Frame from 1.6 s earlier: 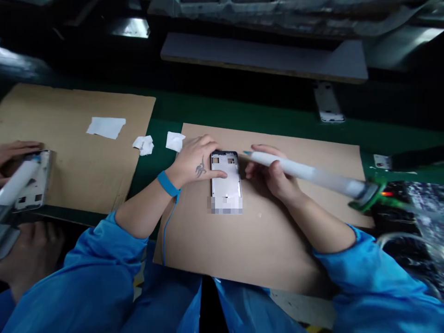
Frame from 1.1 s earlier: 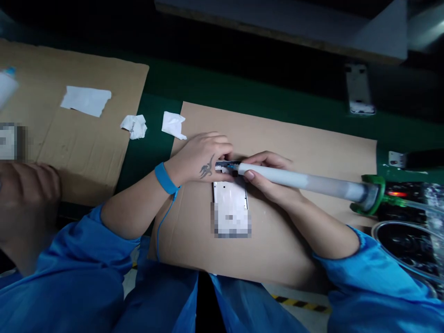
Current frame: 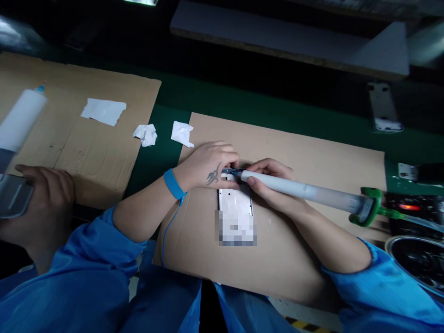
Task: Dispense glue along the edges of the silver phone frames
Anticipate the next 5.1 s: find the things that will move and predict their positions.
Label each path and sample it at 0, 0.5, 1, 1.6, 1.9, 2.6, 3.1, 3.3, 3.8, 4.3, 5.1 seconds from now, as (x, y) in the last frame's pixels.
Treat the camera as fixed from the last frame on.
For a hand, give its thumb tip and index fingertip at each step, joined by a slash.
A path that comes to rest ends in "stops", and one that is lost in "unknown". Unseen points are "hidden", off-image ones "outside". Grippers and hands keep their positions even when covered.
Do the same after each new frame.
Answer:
white glue syringe with green cap: (305, 191) (308, 191) (310, 191) (315, 191) (317, 192) (314, 189) (310, 189) (307, 190) (309, 188) (312, 188) (289, 198)
silver phone frame: (236, 205) (236, 205) (235, 206) (236, 205) (236, 206) (236, 207) (234, 207) (235, 208) (234, 207) (234, 207) (250, 159)
left hand: (238, 185)/(231, 172) (239, 188)/(231, 173) (240, 188)/(231, 172) (239, 189)/(231, 173) (238, 188)/(231, 173) (238, 187)/(232, 173) (237, 187)/(233, 173) (237, 187)/(233, 173) (237, 188)/(232, 172) (237, 189)/(232, 173) (209, 136)/(213, 130)
right hand: (242, 177)/(247, 174) (242, 178)/(248, 175) (243, 177)/(249, 176) (244, 175)/(252, 175) (247, 174)/(252, 176) (246, 172)/(252, 174) (245, 174)/(249, 173) (243, 175)/(247, 173) (243, 173)/(250, 173) (244, 172)/(251, 174) (246, 179)/(248, 159)

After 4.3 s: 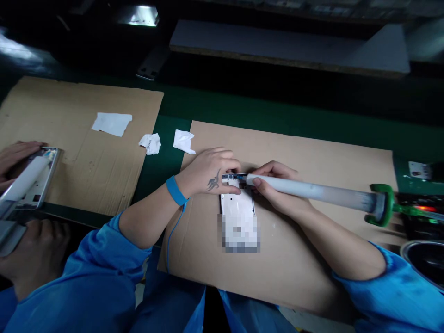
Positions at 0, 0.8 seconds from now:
white glue syringe with green cap: (314, 191) (292, 202)
silver phone frame: (238, 212) (251, 164)
left hand: (240, 193)/(234, 178) (210, 142)/(214, 136)
right hand: (245, 177)/(253, 178) (248, 184)/(249, 164)

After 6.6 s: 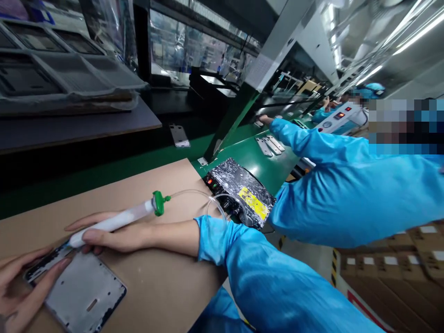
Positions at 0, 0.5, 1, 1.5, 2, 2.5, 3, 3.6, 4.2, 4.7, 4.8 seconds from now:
white glue syringe with green cap: (117, 221) (129, 218) (144, 215) (153, 240) (159, 239) (158, 247) (158, 248) (160, 245) (164, 240) stops
silver phone frame: hidden hidden hidden (145, 309) (149, 295) stops

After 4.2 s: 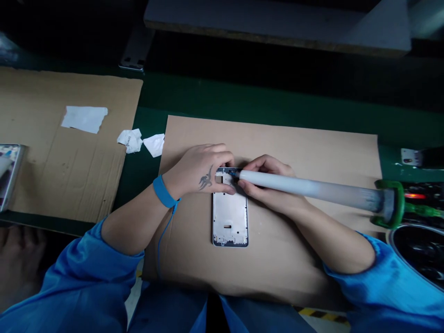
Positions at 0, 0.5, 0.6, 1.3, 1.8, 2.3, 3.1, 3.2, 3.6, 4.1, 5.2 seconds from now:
white glue syringe with green cap: (314, 190) (320, 190) (320, 190) (324, 189) (318, 188) (318, 190) (270, 218) (255, 202) (246, 202) (241, 199) (232, 199)
silver phone frame: (230, 207) (230, 208) (230, 208) (232, 208) (232, 208) (232, 210) (220, 171) (225, 153) (244, 100) stops
left hand: (234, 193)/(227, 170) (234, 193)/(228, 170) (235, 194)/(227, 170) (234, 193)/(228, 170) (235, 192)/(228, 170) (235, 193)/(229, 170) (215, 152)/(193, 167) (205, 148)/(193, 162) (201, 151)/(192, 151) (207, 153)/(195, 146) (235, 95)/(211, 65)
right hand: (238, 180)/(247, 174) (240, 180)/(250, 174) (240, 180)/(251, 174) (238, 177)/(251, 172) (238, 176)/(250, 170) (234, 176)/(248, 172) (231, 187)/(228, 167) (234, 171)/(233, 154) (222, 178)/(216, 164) (224, 175)/(216, 159) (214, 183)/(205, 158)

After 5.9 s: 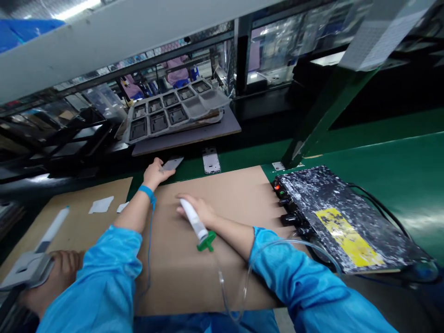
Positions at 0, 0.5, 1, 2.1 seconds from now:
white glue syringe with green cap: (194, 220) (201, 217) (213, 206) (207, 214)
silver phone frame: (171, 166) (178, 222) (181, 233) (183, 239)
left hand: (172, 171)/(162, 165) (167, 210)/(170, 195) (187, 222)/(179, 211) (192, 228)/(184, 216)
right hand: (177, 208)/(176, 196) (183, 208)/(183, 194) (190, 204)/(192, 198) (183, 220)/(189, 215)

